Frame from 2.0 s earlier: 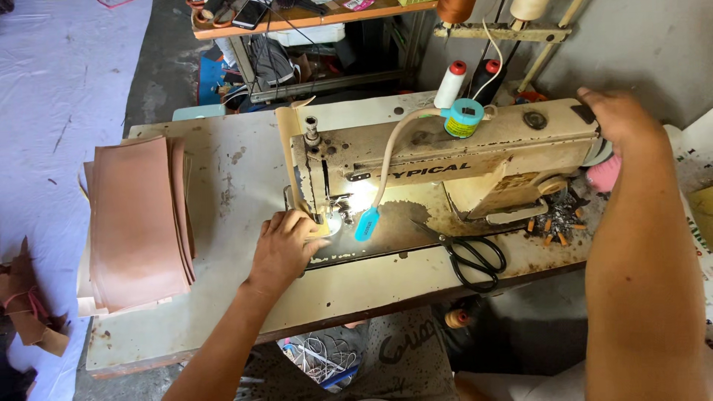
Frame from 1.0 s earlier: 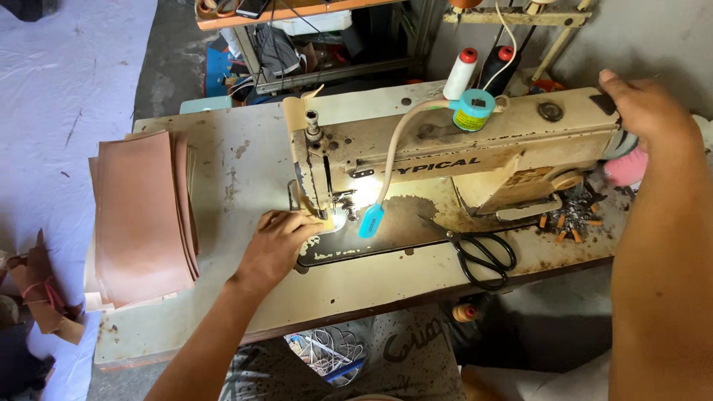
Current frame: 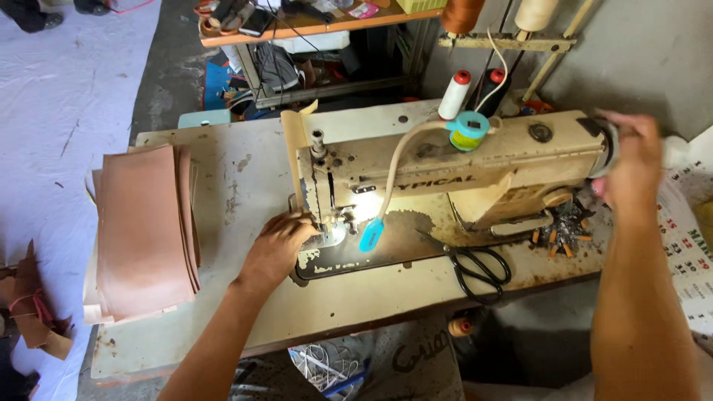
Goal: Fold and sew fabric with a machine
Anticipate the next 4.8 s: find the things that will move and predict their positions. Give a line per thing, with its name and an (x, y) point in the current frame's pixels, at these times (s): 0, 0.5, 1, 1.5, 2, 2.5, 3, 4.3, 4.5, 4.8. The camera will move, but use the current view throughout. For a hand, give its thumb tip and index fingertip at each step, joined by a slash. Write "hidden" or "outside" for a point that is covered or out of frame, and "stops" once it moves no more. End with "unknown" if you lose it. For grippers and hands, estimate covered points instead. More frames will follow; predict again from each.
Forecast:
folded tan leather strip: (309, 108) (309, 108) (260, 129) (222, 133) (209, 138) (202, 121) outside (26, 376) (106, 340) (160, 371)
folded tan leather strip: (296, 165) (291, 171) (262, 205) (236, 228) (233, 219) (257, 221) (254, 199) (258, 204) stops
black scissors: (466, 261) (466, 261) (466, 261) (466, 261) (466, 261) (466, 261) (466, 278) (311, 311) (351, 292) (401, 276)
left hand: (293, 239)/(311, 233) (299, 246)/(311, 225) (339, 303)/(324, 242) (341, 299)/(322, 244) (341, 284)/(318, 229) (226, 159)/(208, 145) (88, 131)/(93, 139) (54, 393)/(62, 387) (125, 362)/(116, 355) (132, 360)/(118, 364)
right hand: (629, 125)/(610, 116) (626, 144)/(622, 123) (634, 144)/(628, 123) (638, 119)/(615, 114) (601, 102)/(594, 116) (628, 165)/(609, 173) (477, 295)/(470, 273) (290, 333)/(303, 337) (334, 312)/(343, 319) unknown

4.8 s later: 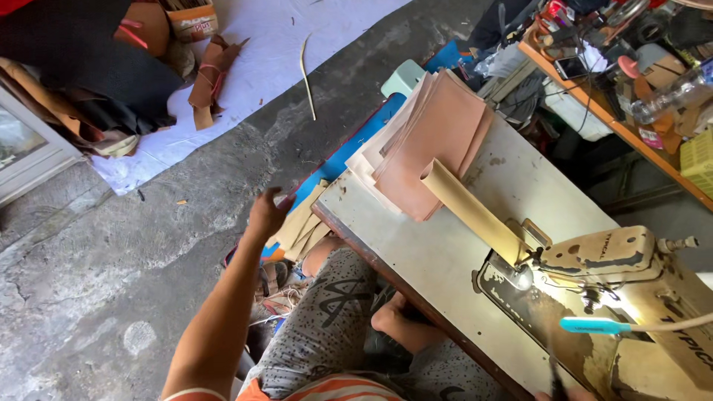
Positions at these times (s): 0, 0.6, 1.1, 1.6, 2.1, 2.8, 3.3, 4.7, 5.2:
pink-brown leather piece with tan back: hidden (437, 150) (441, 163) (470, 272) (486, 303) (497, 277) (492, 274) (486, 270) (482, 269)
black scissors: (548, 366) outside stops
left hand: (295, 199)/(280, 190) (387, 189)/(374, 166) (396, 208)/(396, 186) (456, 322)/(459, 276) (492, 316)/(499, 301) (485, 299)/(499, 304) (485, 272)/(497, 245) (478, 251)/(489, 216) (470, 248)/(482, 212)

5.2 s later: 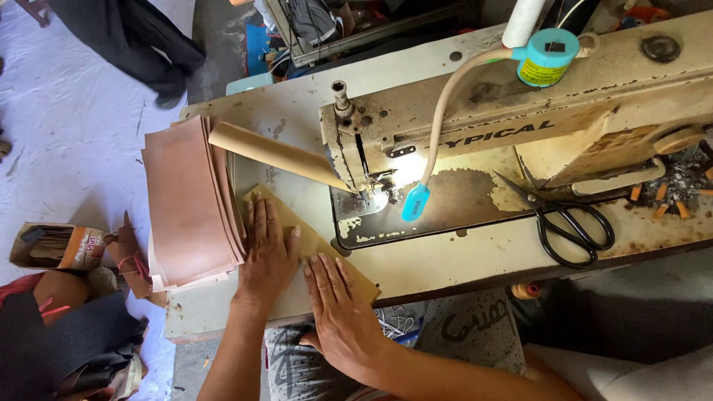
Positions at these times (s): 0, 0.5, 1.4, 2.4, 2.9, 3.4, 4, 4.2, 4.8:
pink-brown leather piece with tan back: (310, 243) (304, 246) (327, 296) (376, 290) (374, 288) (379, 300) stops
left hand: (298, 231)/(268, 200) (296, 231)/(266, 201) (300, 231)/(279, 217) (375, 257)/(367, 230) (376, 259)/(367, 222) (380, 256)/(367, 220) stops
right hand: (301, 341)/(305, 266) (350, 333)/(331, 292) (359, 400)/(348, 379) (378, 396)/(375, 373) (372, 399)/(371, 368) (533, 228)/(573, 193) (517, 229)/(566, 192) (519, 229)/(569, 192) (513, 230)/(568, 192)

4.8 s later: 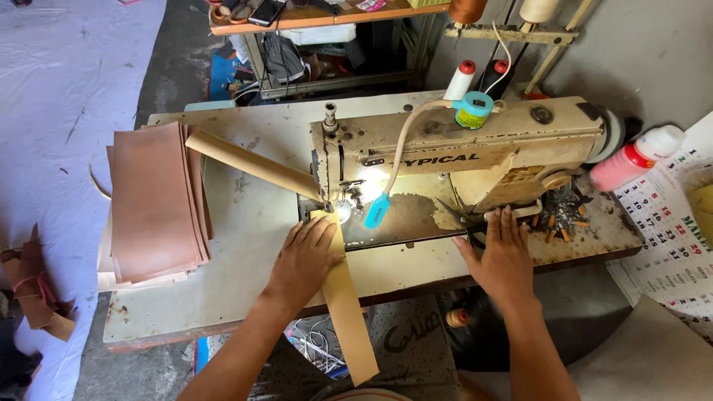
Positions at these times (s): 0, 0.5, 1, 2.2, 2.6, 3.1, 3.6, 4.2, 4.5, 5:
pink-brown leather piece with tan back: (343, 299) (344, 297) (340, 272) (333, 279) (330, 266) (329, 257) (332, 250) (335, 257) (332, 249) (330, 242)
left hand: (345, 257)/(335, 227) (337, 252)/(335, 223) (330, 250)/(330, 222) (336, 261)/(334, 232) (335, 245)/(332, 217) (333, 240)/(327, 220) (316, 243)/(323, 215) (335, 260)/(333, 240) (336, 278)/(335, 247) (333, 266)/(333, 241)
right hand: (455, 240)/(494, 213) (357, 317)/(361, 277) (343, 325)/(334, 289) (337, 309)/(339, 281) (335, 293)/(337, 265) (333, 285)/(335, 256) (329, 290)/(323, 269) (339, 308)/(340, 283) (338, 310)/(338, 287) (334, 297)/(334, 274)

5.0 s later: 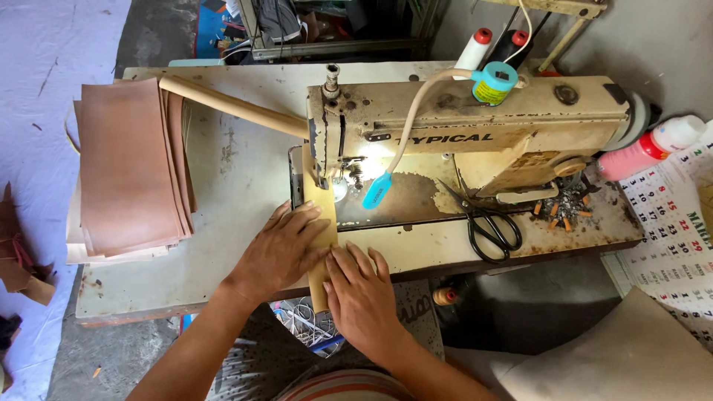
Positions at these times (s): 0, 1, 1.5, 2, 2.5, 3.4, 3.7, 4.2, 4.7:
pink-brown leather piece with tan back: (323, 223) (320, 196) (324, 198) (323, 201) (323, 200) (319, 196) (318, 193) (311, 171) (307, 158)
left hand: (326, 249)/(326, 222) (321, 229)/(322, 220) (321, 248)/(312, 247) (325, 264)/(326, 260) (316, 269)/(328, 259) (319, 256)/(332, 232) (322, 250)/(333, 229) (318, 229)/(329, 213) (322, 206)/(327, 198)
right hand: (326, 282)/(327, 258) (326, 250)/(326, 224) (335, 289)/(337, 262) (335, 299)/(339, 271) (340, 296)/(340, 271) (326, 305)/(332, 270) (324, 298)/(330, 260) (319, 282)/(330, 242) (318, 261)/(329, 220)

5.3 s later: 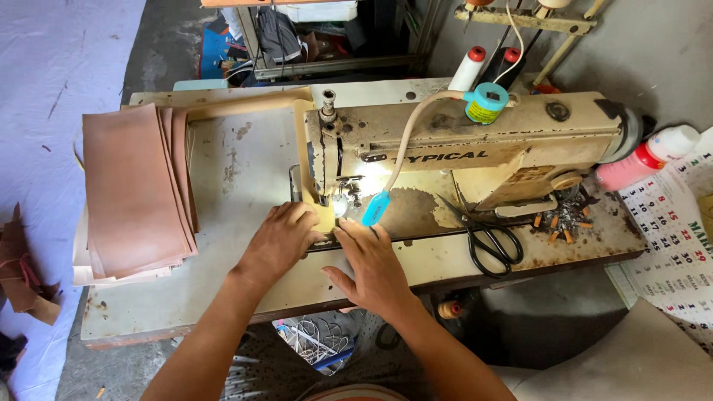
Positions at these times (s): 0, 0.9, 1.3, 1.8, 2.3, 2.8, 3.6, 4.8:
folded tan leather strip: (243, 105) (243, 105) (243, 105) (243, 105) (243, 105) (243, 105) (164, 86) (142, 82)
pink-brown leather piece with tan back: (305, 170) (303, 170) (307, 167) (305, 156) (302, 141) (302, 144) (260, 194) (256, 175)
left hand: (321, 232)/(313, 227) (315, 226)/(313, 231) (314, 235)/(314, 235) (304, 227)/(317, 220) (307, 212)/(314, 207) (307, 216)/(316, 206) (335, 267)/(321, 225) (180, 90)/(171, 80)
right hand: (323, 270)/(334, 231) (322, 272)/(331, 235) (405, 246)/(403, 224) (623, 87)/(616, 111) (610, 87)/(604, 95) (651, 104)/(650, 102) (647, 115)/(632, 101) (530, 233)/(530, 228)

